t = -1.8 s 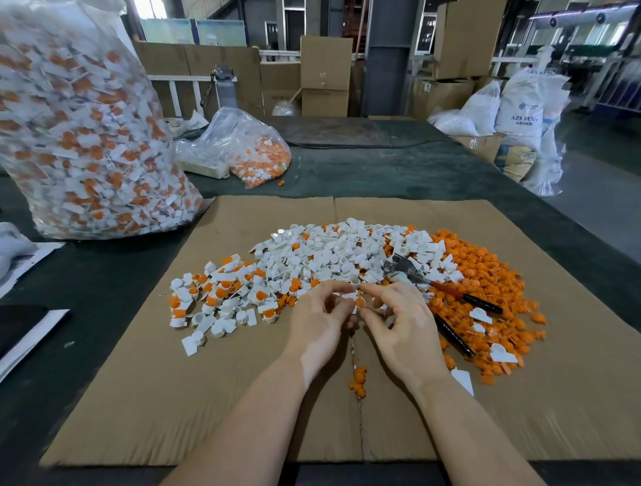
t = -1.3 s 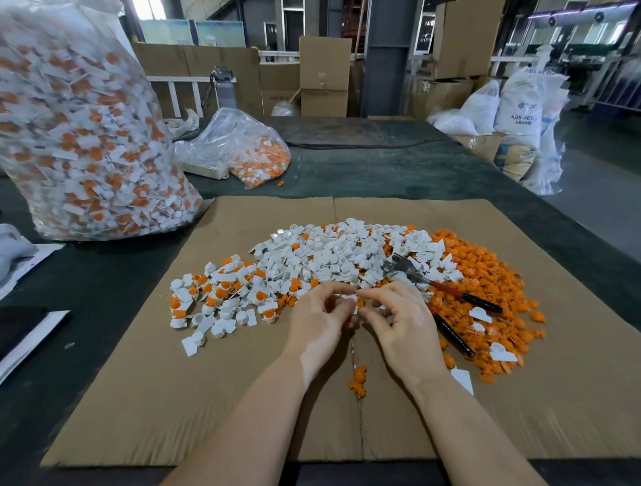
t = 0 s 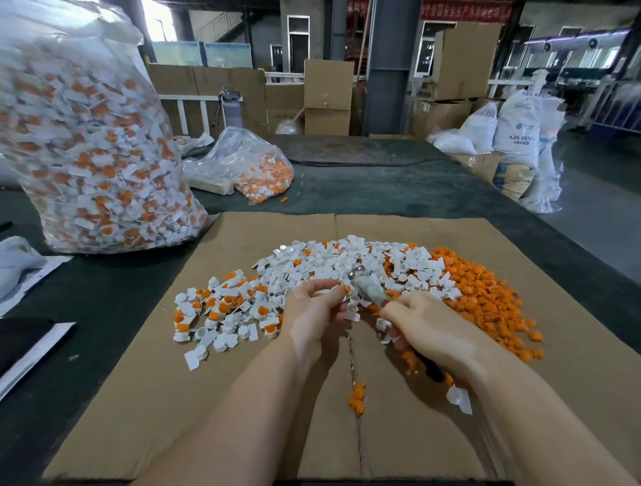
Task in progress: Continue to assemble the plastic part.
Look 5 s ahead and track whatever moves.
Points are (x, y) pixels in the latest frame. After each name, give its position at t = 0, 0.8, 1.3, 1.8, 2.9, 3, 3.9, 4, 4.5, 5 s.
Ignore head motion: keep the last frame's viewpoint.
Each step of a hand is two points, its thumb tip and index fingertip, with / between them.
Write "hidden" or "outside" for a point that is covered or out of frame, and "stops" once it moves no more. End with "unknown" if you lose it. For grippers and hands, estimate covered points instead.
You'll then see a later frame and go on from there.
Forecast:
pliers with red and black handles: (393, 315) (384, 327) (417, 305) (422, 301) stops
white and orange plastic part: (345, 290) (341, 295) (342, 311) (349, 319) (350, 322) (351, 321) hidden hidden hidden hidden
left hand: (344, 290)/(341, 284) (336, 295)/(335, 289) (338, 301)/(347, 291) (343, 304)/(346, 291) (357, 323)/(362, 310) (358, 325)/(360, 310) (267, 299)/(266, 291) (269, 299)/(268, 286) (355, 308)/(346, 285) (363, 308)/(359, 304)
right hand: (381, 306)/(391, 327) (371, 325)/(380, 330) (389, 314)/(421, 294) (355, 324)/(350, 312) (359, 324)/(355, 318) (359, 324)/(357, 320) (376, 319)/(370, 315) (381, 324)/(375, 317) (390, 326)/(391, 319) (392, 333)/(384, 322)

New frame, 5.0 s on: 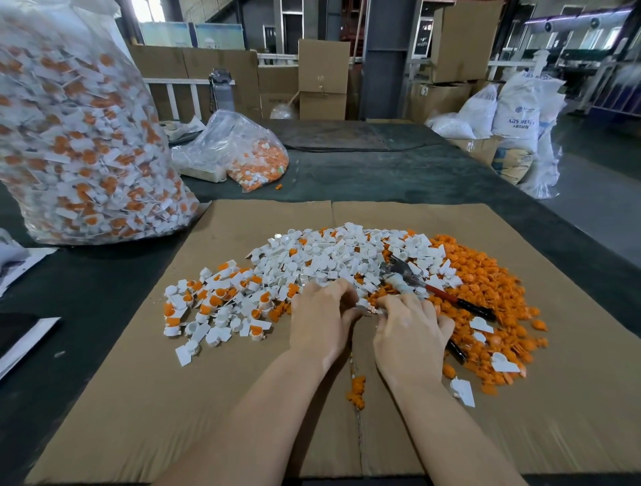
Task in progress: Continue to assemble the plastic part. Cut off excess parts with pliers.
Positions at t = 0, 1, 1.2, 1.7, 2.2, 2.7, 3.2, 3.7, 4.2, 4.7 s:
pliers with red and black handles: (425, 291) (425, 291) (425, 291) (425, 291) (425, 291) (425, 291) (425, 291) (420, 293) (389, 304) (385, 316)
white and orange plastic part: (361, 304) (338, 301) (351, 300) (353, 303) (350, 303) (350, 304) (346, 295) (347, 293) (341, 285) (339, 282)
left hand: (362, 299)/(358, 295) (343, 301)/(343, 283) (348, 303)/(350, 295) (350, 302)/(349, 303) (345, 299)/(349, 299) (343, 300)/(351, 292) (352, 293)/(348, 288) (350, 288)/(347, 285) (340, 286)/(337, 280) (336, 280)/(335, 277)
right hand: (392, 324)/(384, 313) (365, 307)/(357, 290) (364, 304)/(360, 296) (361, 309)/(368, 319) (351, 314)/(359, 314) (355, 311)/(351, 295) (403, 287)/(416, 273) (408, 302)/(436, 288) (377, 297)/(399, 317) (373, 313)/(381, 333)

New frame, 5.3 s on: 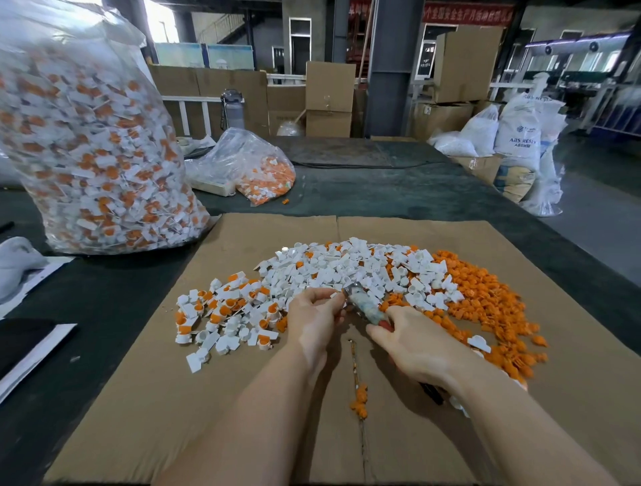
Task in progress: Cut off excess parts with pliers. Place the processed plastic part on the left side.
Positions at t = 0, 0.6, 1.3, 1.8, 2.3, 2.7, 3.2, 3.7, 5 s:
pliers with red and black handles: (387, 327) (420, 306) (426, 303) stops
white and orange plastic part: (342, 296) (348, 307) (363, 320) (362, 321) (358, 309) (360, 314) (361, 312) (358, 317) hidden
left hand: (340, 295)/(340, 290) (339, 299)/(343, 283) (355, 327)/(359, 305) (358, 325)/(360, 305) (354, 313)/(359, 292) (363, 321)/(368, 298) (361, 321)/(364, 301) (364, 320)/(364, 301) (329, 315)/(342, 294)
right hand: (363, 318)/(383, 333) (393, 306)/(431, 296) (373, 317)/(370, 313) (369, 331)/(369, 318) (372, 320)/(368, 310) (368, 320)/(362, 316) (383, 318)/(370, 311) (368, 321)/(364, 317) (392, 324)/(391, 319)

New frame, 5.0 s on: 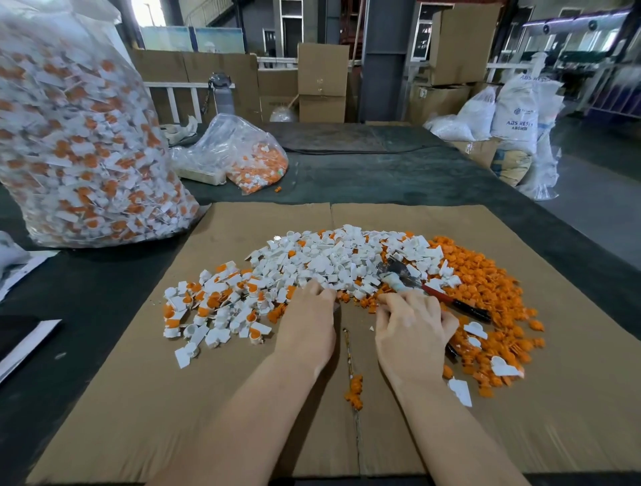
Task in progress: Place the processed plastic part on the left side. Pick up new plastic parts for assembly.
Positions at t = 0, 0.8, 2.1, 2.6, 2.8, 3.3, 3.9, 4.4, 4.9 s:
left hand: (323, 305)/(336, 283) (345, 294)/(348, 290) (346, 300)/(356, 290) (354, 303)/(360, 296) (352, 306)/(361, 297) (346, 304)/(355, 292) (348, 305)/(356, 292) (353, 299)/(352, 292) (348, 296)/(349, 289)
right hand: (387, 312)/(386, 307) (372, 314)/(380, 310) (361, 312)/(367, 322) (364, 311)/(369, 322) (366, 313)/(371, 325) (368, 303)/(364, 305) (358, 312)/(352, 296) (390, 290)/(401, 269) (406, 309)/(428, 299)

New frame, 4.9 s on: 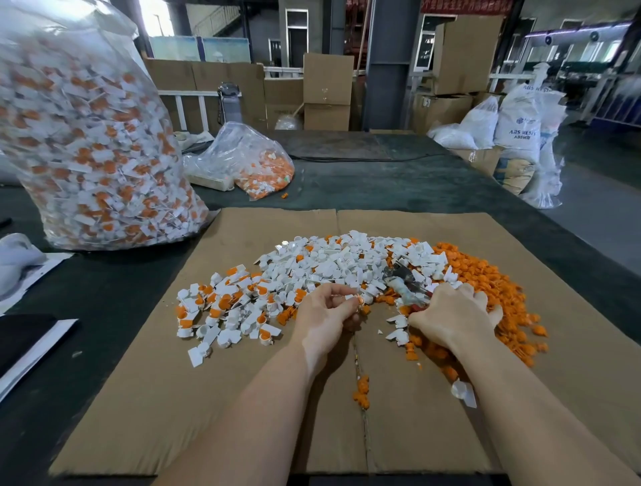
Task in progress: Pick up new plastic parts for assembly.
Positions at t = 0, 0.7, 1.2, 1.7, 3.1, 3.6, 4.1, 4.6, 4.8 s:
pliers with red and black handles: (423, 298) (398, 317) (395, 320) (394, 323) (427, 299) stops
white and orange plastic part: (356, 300) (352, 289) (348, 289) (347, 291) (352, 300) (357, 305) (360, 313) (335, 301) hidden
left hand: (355, 300)/(356, 293) (353, 292)/(350, 285) (347, 292)/(346, 284) (348, 294)/(348, 287) (347, 293)/(350, 274) (356, 313)/(363, 290) (366, 320)/(370, 298) (341, 294)/(343, 282) (285, 275)/(283, 267)
right hand: (411, 313)/(433, 304) (385, 316)/(404, 330) (381, 326)/(390, 339) (381, 323)/(394, 331) (399, 305)/(438, 292) (365, 313)/(363, 312) (368, 321)/(368, 320) (381, 309)/(381, 311) (381, 310)/(382, 314)

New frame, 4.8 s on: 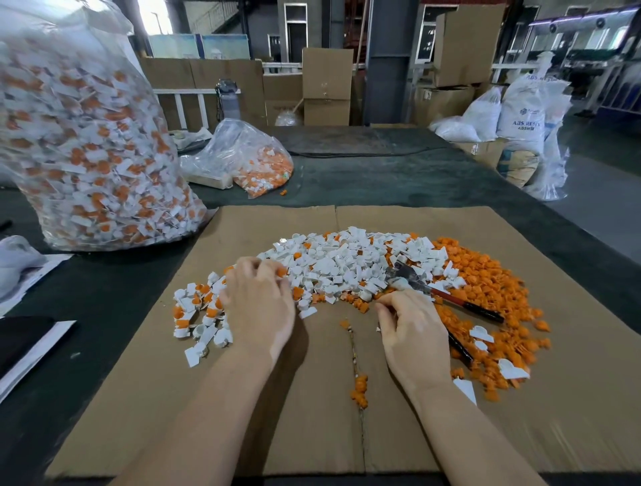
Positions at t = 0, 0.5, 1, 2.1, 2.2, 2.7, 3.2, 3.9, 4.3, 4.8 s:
left hand: (281, 273)/(280, 265) (270, 282)/(274, 262) (338, 285)/(333, 252) (366, 302)/(367, 293) (357, 300)/(362, 295) (356, 301)/(359, 301) (350, 305)/(354, 303) (353, 310)/(357, 312) (352, 309)/(358, 313) (348, 307)/(354, 305)
right hand: (379, 307)/(380, 311) (391, 311)/(391, 311) (385, 337)/(389, 322) (380, 300)/(377, 295) (378, 310)/(383, 302) (386, 314)/(389, 314) (370, 308)/(372, 310) (366, 313)/(373, 320) (362, 316)/(367, 323) (359, 317)/(354, 301)

